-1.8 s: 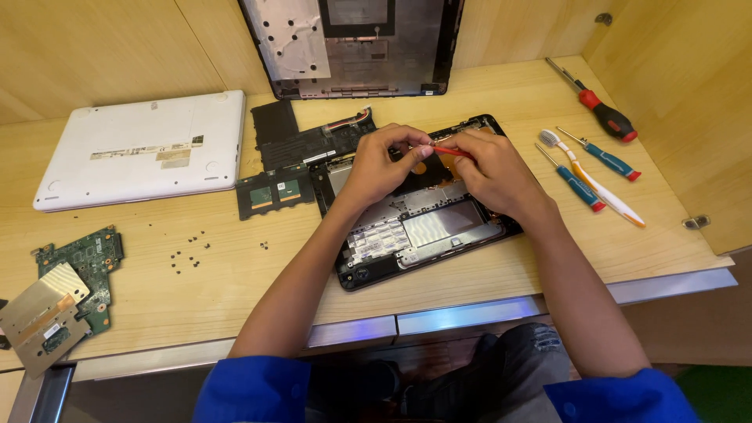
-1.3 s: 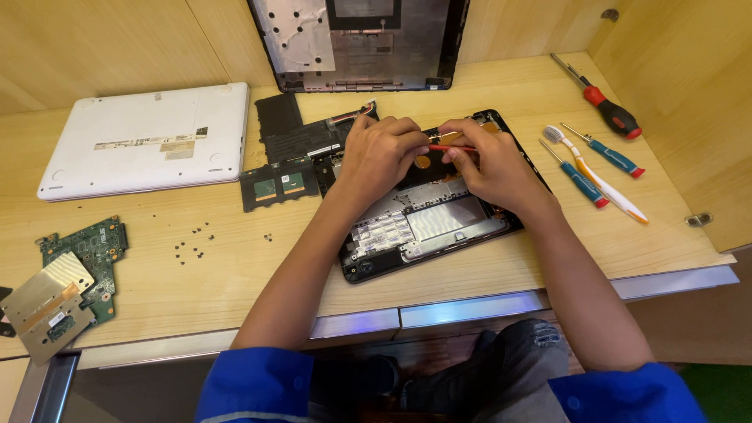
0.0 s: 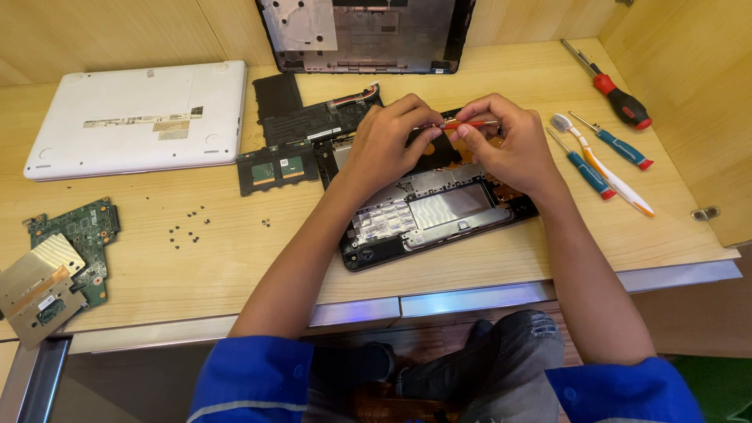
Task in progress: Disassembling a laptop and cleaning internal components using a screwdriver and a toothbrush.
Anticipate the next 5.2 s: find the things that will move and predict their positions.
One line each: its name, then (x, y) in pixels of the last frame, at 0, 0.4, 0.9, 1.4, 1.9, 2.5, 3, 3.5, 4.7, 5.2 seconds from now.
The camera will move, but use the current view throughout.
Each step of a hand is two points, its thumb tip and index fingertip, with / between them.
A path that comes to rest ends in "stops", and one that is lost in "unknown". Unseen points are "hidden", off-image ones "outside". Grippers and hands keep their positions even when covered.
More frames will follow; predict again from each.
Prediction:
thin red precision screwdriver: (468, 123) (474, 112) (476, 120) (471, 119) (471, 119) (478, 111) (478, 111) (478, 110) (508, 106) (530, 99)
left hand: (438, 133)/(439, 126) (452, 133)/(455, 131) (450, 135)/(450, 135) (448, 128)/(450, 128) (444, 128)/(446, 125) (446, 131)/(448, 126) (447, 139)/(449, 132) (445, 131)/(446, 129) (410, 126)/(394, 115) (423, 147)/(409, 133)
right hand: (459, 131)/(457, 119) (465, 121)/(463, 112) (473, 119)/(465, 126) (463, 125)/(456, 124) (470, 117)/(466, 120) (479, 105)/(478, 111) (477, 106)/(477, 112) (474, 105)/(477, 111) (487, 98)/(520, 124) (517, 95)/(538, 111)

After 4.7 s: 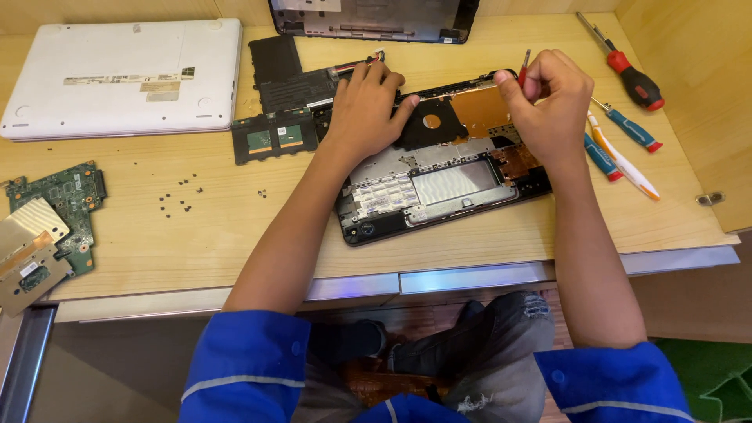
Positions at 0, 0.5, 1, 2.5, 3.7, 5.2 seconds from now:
thin red precision screwdriver: (522, 78) (544, 72) (531, 71) (531, 71) (524, 70) (499, 89)
left hand: (416, 97)/(399, 85) (428, 119)/(415, 105) (402, 162)/(402, 168) (393, 64)/(354, 90) (338, 131)/(344, 105) (367, 140)/(363, 143)
right hand: (499, 69)/(532, 98) (530, 68)/(551, 86) (518, 68)/(538, 84) (517, 70)/(539, 86) (511, 71)/(531, 83) (491, 97)/(505, 92)

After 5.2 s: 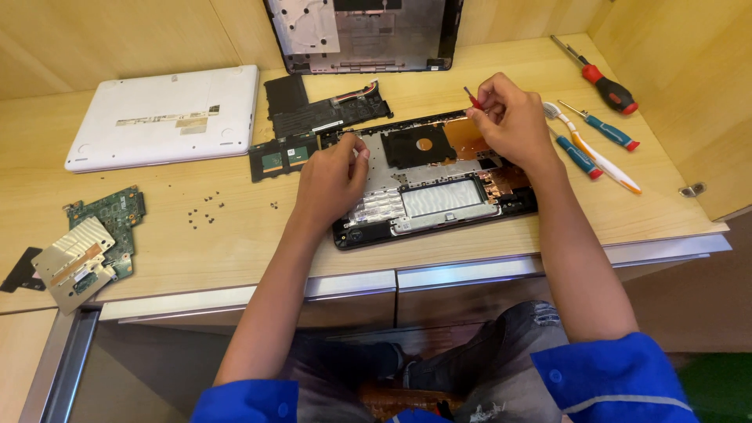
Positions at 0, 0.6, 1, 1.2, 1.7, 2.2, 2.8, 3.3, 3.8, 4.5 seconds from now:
thin red precision screwdriver: (477, 105) (492, 97) (489, 101) (491, 100) (489, 101) (494, 105) (496, 103) (500, 109) (509, 101) (511, 97)
left hand: (362, 155)/(360, 158) (379, 165)/(374, 159) (382, 175)/(388, 154) (382, 175)/(388, 160) (383, 175)/(388, 159) (382, 174)/(388, 160) (382, 176)/(388, 161) (382, 176)/(388, 162) (383, 176)/(388, 161) (399, 141)/(401, 136)
right hand: (471, 112)/(482, 106) (479, 108)/(477, 106) (479, 117)/(476, 115) (481, 116)/(478, 111) (479, 120)/(474, 115) (479, 122)/(476, 121) (484, 123)/(478, 120) (482, 129)/(480, 128) (499, 110)/(499, 107) (504, 86)/(498, 83)

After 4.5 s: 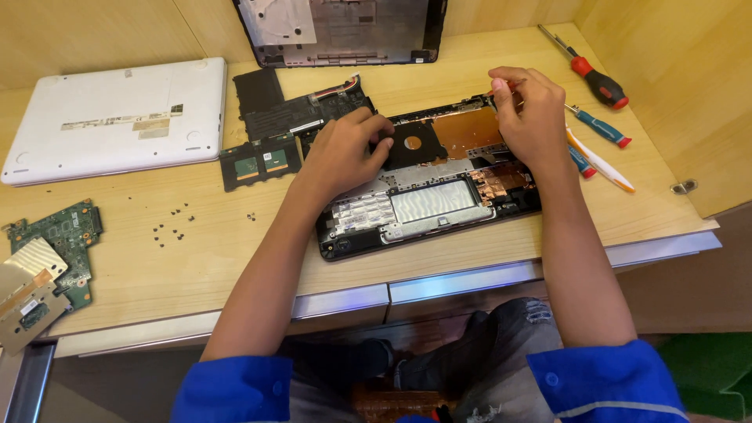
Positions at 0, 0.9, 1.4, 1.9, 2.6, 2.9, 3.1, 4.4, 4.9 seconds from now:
thin red precision screwdriver: (505, 92) (483, 107) (486, 114) (483, 114) (484, 112) (478, 111) (479, 112) (449, 126) (443, 125)
left hand: (388, 141)/(390, 135) (394, 159)/(401, 147) (388, 164)/(417, 164) (395, 165)/(412, 162) (371, 152)/(378, 153) (368, 149)/(384, 153) (372, 154)/(391, 160) (403, 147)/(408, 138) (407, 139)/(406, 135)
right hand: (499, 79)/(491, 76) (482, 111)/(478, 103) (481, 119)/(479, 109) (480, 120)/(478, 108) (479, 118)/(476, 105) (479, 117)/(472, 101) (476, 117)/(467, 107) (455, 129)/(444, 120) (446, 131)/(434, 120)

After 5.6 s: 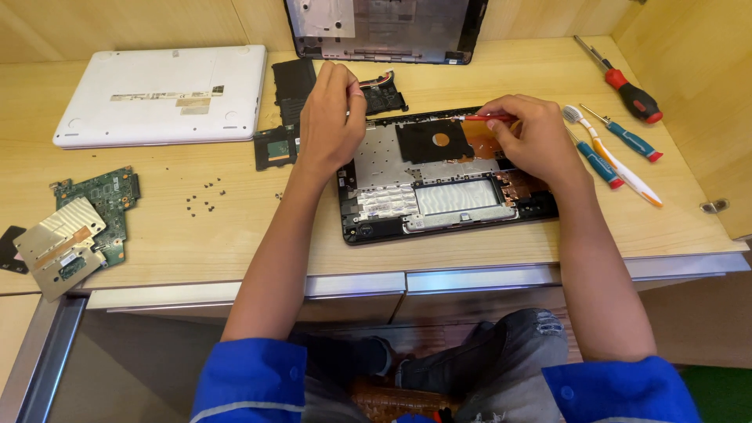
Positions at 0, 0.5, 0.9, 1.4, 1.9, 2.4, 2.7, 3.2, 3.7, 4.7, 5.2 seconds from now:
thin red precision screwdriver: (489, 118) (498, 104) (516, 95) (526, 90) (526, 94) (530, 93) (526, 100) (519, 111) (517, 116) (517, 114) (532, 111)
left hand: (351, 91)/(352, 98) (350, 74)/(340, 101) (357, 79)/(352, 92) (366, 94)/(367, 83) (362, 97)/(361, 91) (361, 102)/(355, 89) (361, 104)/(357, 92) (368, 106)/(365, 93) (364, 98)/(366, 104) (364, 102)/(366, 107) (365, 105)/(367, 109)
right hand: (493, 122)/(478, 117) (505, 110)/(496, 100) (521, 100)/(511, 90) (531, 97)/(523, 86) (528, 99)/(522, 89) (532, 102)/(529, 89) (527, 104)/(524, 95) (515, 117)/(513, 110) (509, 120)/(508, 114) (514, 123)/(507, 115) (526, 118)/(527, 108)

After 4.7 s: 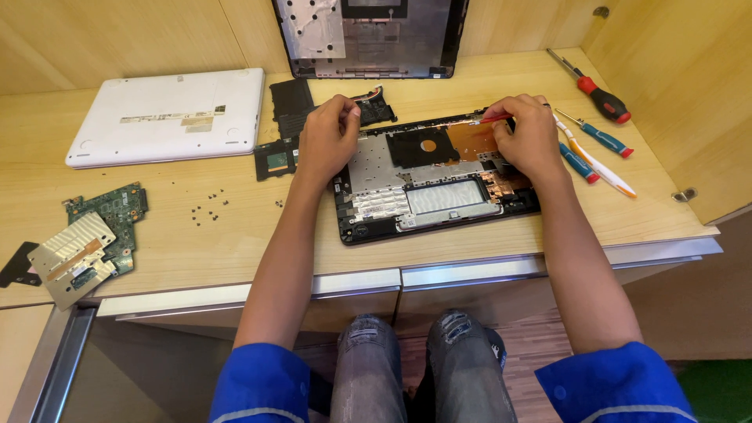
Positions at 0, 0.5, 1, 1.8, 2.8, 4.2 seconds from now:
thin red precision screwdriver: (496, 118) (509, 113) (514, 105) (510, 110) (516, 110) hidden
right hand: (494, 126)/(487, 119) (504, 120)/(504, 111) (508, 105)/(510, 104) (501, 105)/(508, 97) (499, 109)/(502, 109) (515, 102)/(507, 118)

